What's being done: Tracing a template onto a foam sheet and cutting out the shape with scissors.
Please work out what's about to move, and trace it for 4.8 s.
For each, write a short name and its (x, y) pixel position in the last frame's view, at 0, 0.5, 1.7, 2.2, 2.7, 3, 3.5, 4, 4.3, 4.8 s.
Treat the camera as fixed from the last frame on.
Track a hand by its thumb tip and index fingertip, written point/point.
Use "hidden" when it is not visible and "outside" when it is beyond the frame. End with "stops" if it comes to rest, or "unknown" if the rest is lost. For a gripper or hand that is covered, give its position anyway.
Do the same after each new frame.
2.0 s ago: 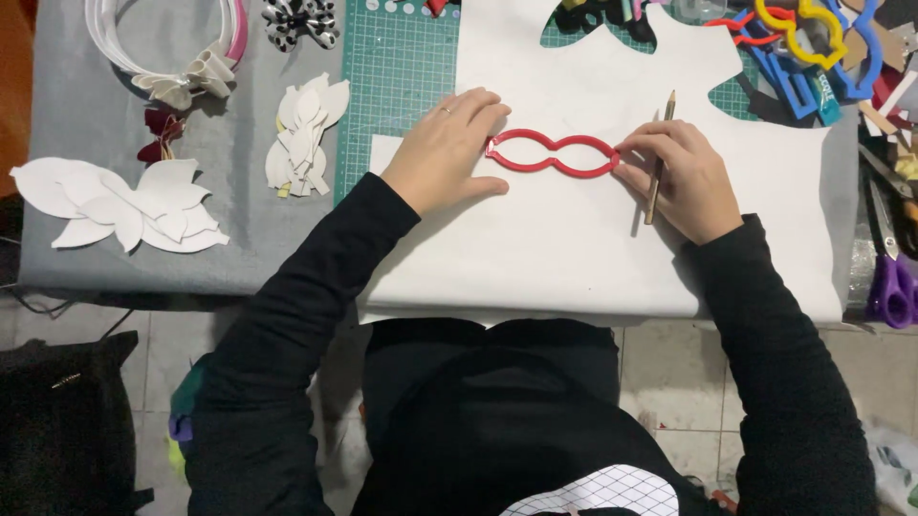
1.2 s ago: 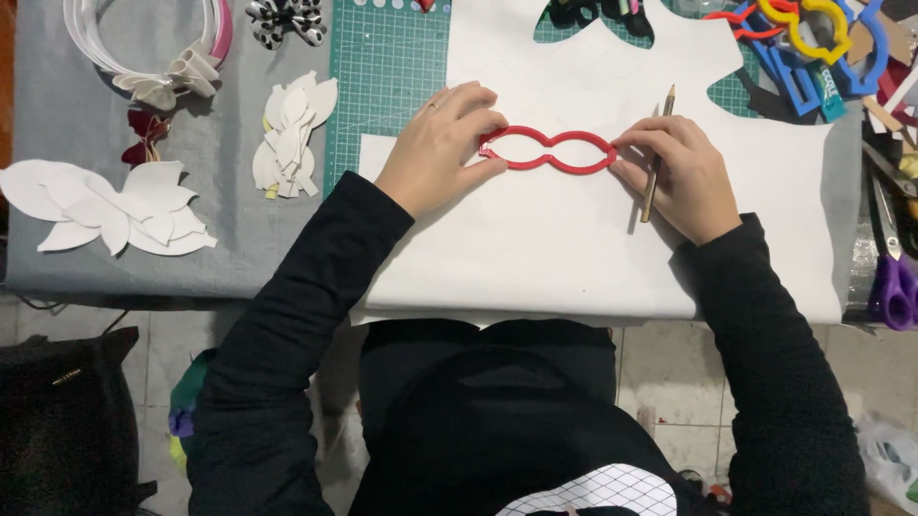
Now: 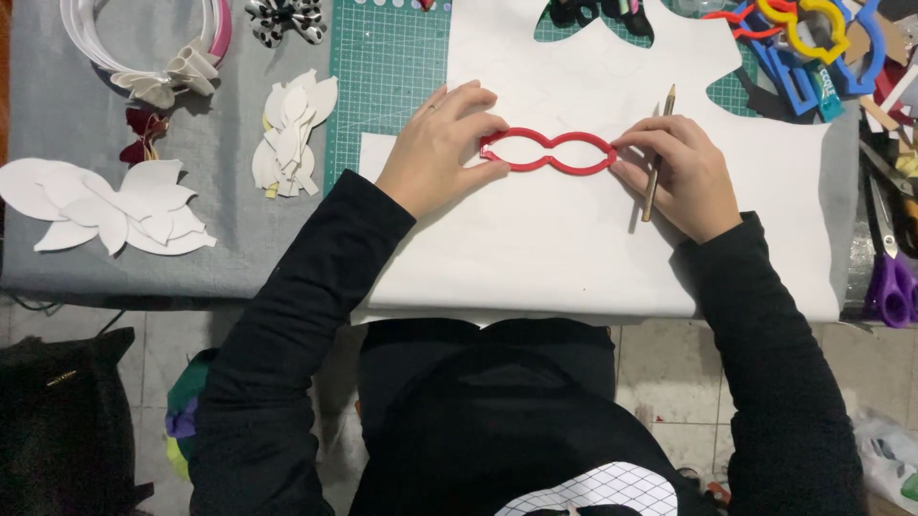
red bow-shaped template: (548, 152) (546, 152) (543, 164) (543, 163) (536, 166) (540, 157) (543, 157) (532, 158) (533, 160) (541, 156)
brown pencil: (657, 153) (655, 154) (561, 143) (553, 147) (564, 125) (591, 87) (602, 104) (565, 140) (566, 140) (597, 146)
right hand: (614, 171)/(623, 147) (610, 171)/(620, 148) (520, 146)/(547, 134) (510, 148)/(536, 138) (524, 138)/(547, 129) (556, 115)/(575, 106) (560, 126)/(572, 107) (519, 145)/(541, 138) (520, 146)/(540, 139) (550, 141)/(571, 140)

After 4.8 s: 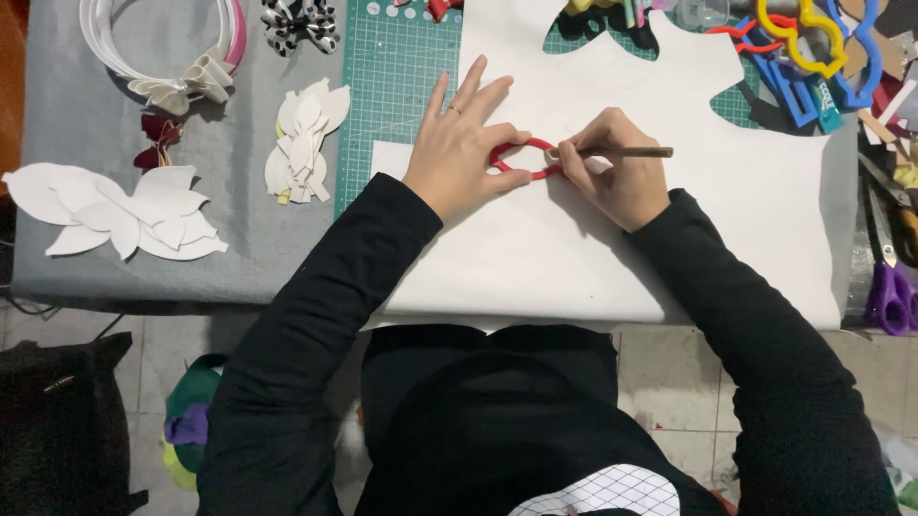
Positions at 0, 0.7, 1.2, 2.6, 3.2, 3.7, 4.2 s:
red bow-shaped template: (552, 159) (557, 160) (559, 158) (556, 158) (560, 161) (774, 61) hidden
brown pencil: (610, 151) (649, 129) (690, 142) (679, 114) (658, 167) (797, 126) hidden
left hand: (529, 182)/(518, 150) (528, 182)/(519, 150) (530, 184)/(518, 153) (526, 181)/(516, 148) (528, 190)/(520, 152) (511, 215)/(505, 141) (395, 295)/(381, 291)
right hand: (562, 145)/(584, 144) (600, 131)/(623, 127) (636, 146)/(662, 141) (629, 141)/(648, 135) (613, 168)/(612, 131) (787, 99)/(815, 66) (858, 63)/(853, 67)

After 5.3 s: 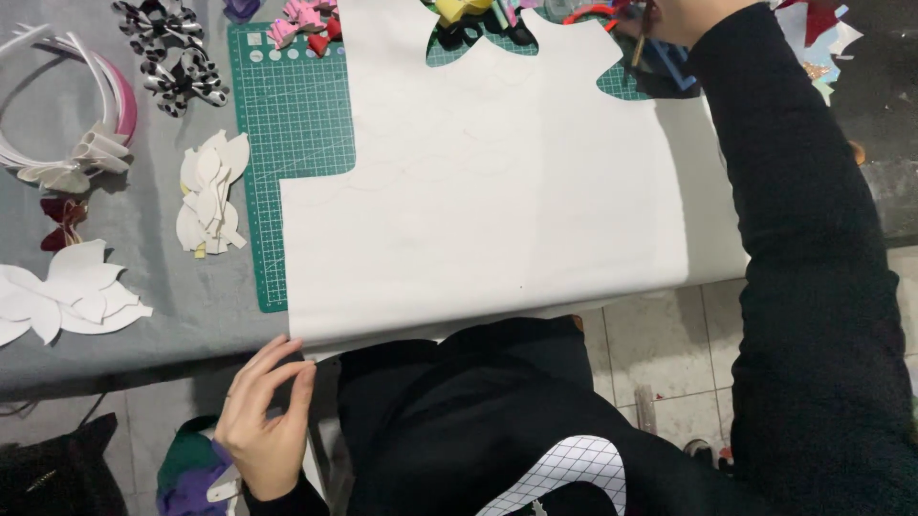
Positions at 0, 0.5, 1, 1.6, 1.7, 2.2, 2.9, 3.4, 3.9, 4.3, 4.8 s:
brown pencil: (641, 36) hidden hidden hidden (705, 38) hidden hidden hidden hidden hidden hidden
large white foam sheet: (505, 189) (505, 189) (505, 189) (505, 189) (505, 189) (515, 166) (587, 144) (551, 156) (543, 170) (529, 193) (511, 219)
purple-handled scissors: (807, 208) (807, 208) (807, 208) (807, 208) (807, 208) (807, 208) (807, 208) (807, 208) (807, 208) (792, 249) (794, 271)
bunch of yellow, blue and red templates: (653, 14) (694, 17) (732, 19) (731, 28) (736, 24) hidden hidden hidden hidden hidden hidden
left hand: (309, 362)/(300, 361) (302, 375)/(292, 375) (301, 376)/(293, 378) (318, 320)/(296, 297) (332, 261)/(300, 205) (361, 20)/(350, 12) (328, 158)/(355, 118) (452, 299)/(456, 316) (429, 317)/(430, 313) (486, 346)/(471, 312) (516, 346)/(518, 348)

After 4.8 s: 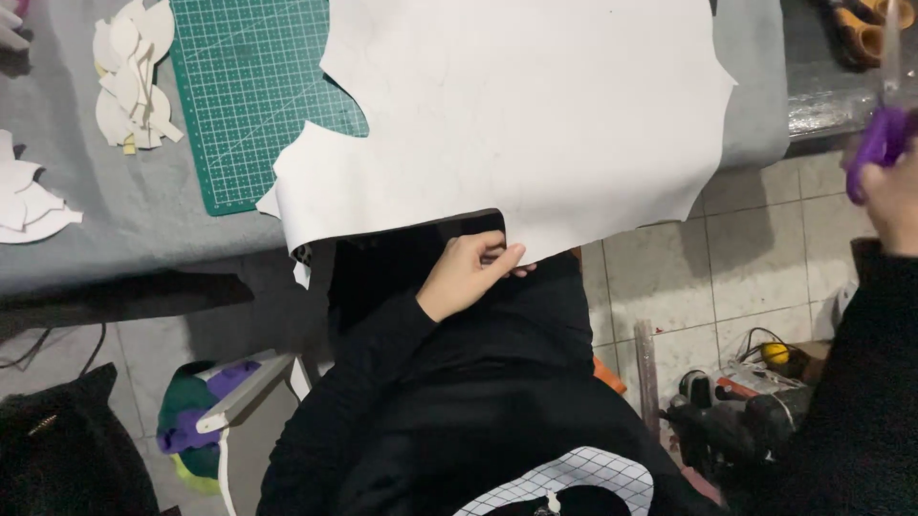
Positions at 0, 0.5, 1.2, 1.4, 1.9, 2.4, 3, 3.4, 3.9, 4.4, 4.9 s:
large white foam sheet: (516, 86) (520, 102) (513, 109) (515, 110) (511, 112) (512, 114) (513, 118) (517, 116) stops
purple-handled scissors: (889, 107) (569, 317) (537, 282) (538, 282) (537, 285) (539, 276) (541, 267) (547, 272) (550, 267) (551, 261) (550, 258)
left hand: (522, 249)/(525, 255) (524, 248)/(521, 246) (523, 248)/(525, 243) (523, 246)/(526, 246) (520, 237)/(520, 236) (523, 241)/(523, 236) (523, 241)/(505, 260) (524, 239)/(508, 258) (523, 237)/(522, 243) (522, 238)/(519, 229) (520, 233)/(515, 212)
right hand: (852, 152)/(865, 143) (565, 367)/(571, 354) (522, 332)/(530, 320) (522, 330)/(528, 320) (519, 332)/(529, 327) (529, 327)/(540, 321) (554, 333)/(561, 319) (549, 339)/(567, 326) (546, 334)/(568, 319) (556, 324)/(566, 313) (554, 319)/(540, 293)

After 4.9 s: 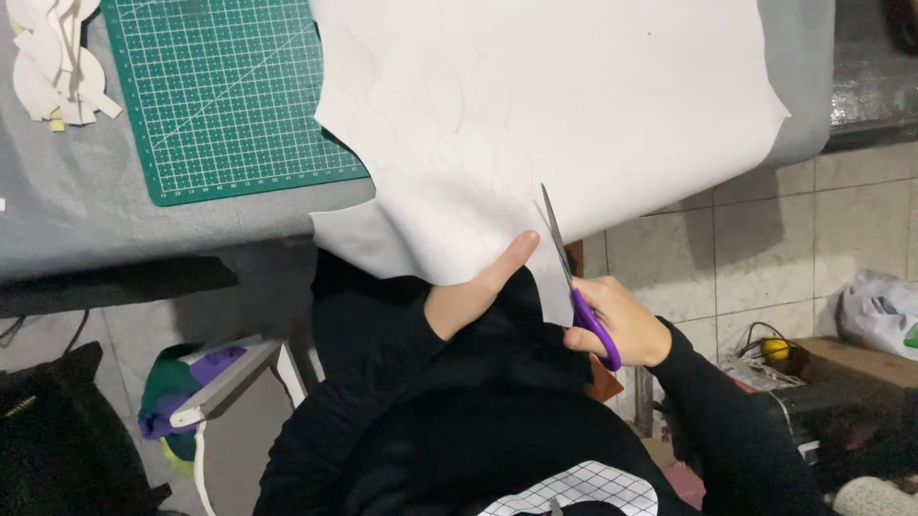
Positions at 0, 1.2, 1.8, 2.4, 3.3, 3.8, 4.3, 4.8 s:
large white foam sheet: (552, 112) (563, 110) (563, 111) (572, 104) (568, 98) (565, 91) (564, 76) (576, 83)
purple-handled scissors: (571, 281) (561, 277) (559, 271) (557, 260) (547, 248) (542, 233) (542, 237) (554, 242)
left hand: (534, 240)/(528, 213) (544, 277)/(543, 258) (540, 294)/(543, 277) (533, 317)/(538, 293) (522, 332)/(532, 289) (503, 340)/(506, 303) (398, 270)/(358, 237) (459, 262)/(455, 237)
right hand: (566, 337)/(548, 299) (542, 328)/(543, 300) (542, 321)/(538, 291) (537, 312)/(530, 276) (535, 299)/(543, 295) (534, 286)/(558, 281) (539, 298)/(559, 285) (568, 306)/(582, 287)

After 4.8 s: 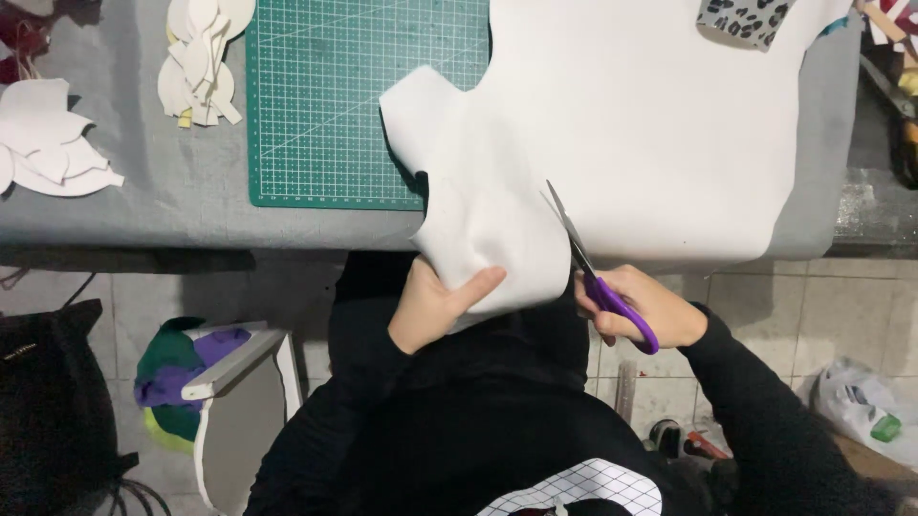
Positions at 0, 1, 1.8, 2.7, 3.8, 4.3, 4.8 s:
large white foam sheet: (624, 129) (615, 125) (614, 130) (615, 139) (623, 149) (626, 135) (623, 124)
purple-handled scissors: (585, 267) (598, 246) (569, 259) (556, 269) (530, 280) (535, 270) (544, 257)
left hand: (497, 274)/(491, 251) (470, 276)/(461, 238) (488, 284)/(473, 243) (503, 248)/(496, 235) (493, 269)/(489, 260) (480, 272)/(471, 254) (482, 242)/(467, 266)
right hand: (596, 325)/(604, 312) (636, 302)/(661, 271) (597, 321)/(608, 305) (570, 335)/(572, 322) (533, 323)/(514, 328) (539, 317)/(525, 322) (560, 307)/(544, 309)

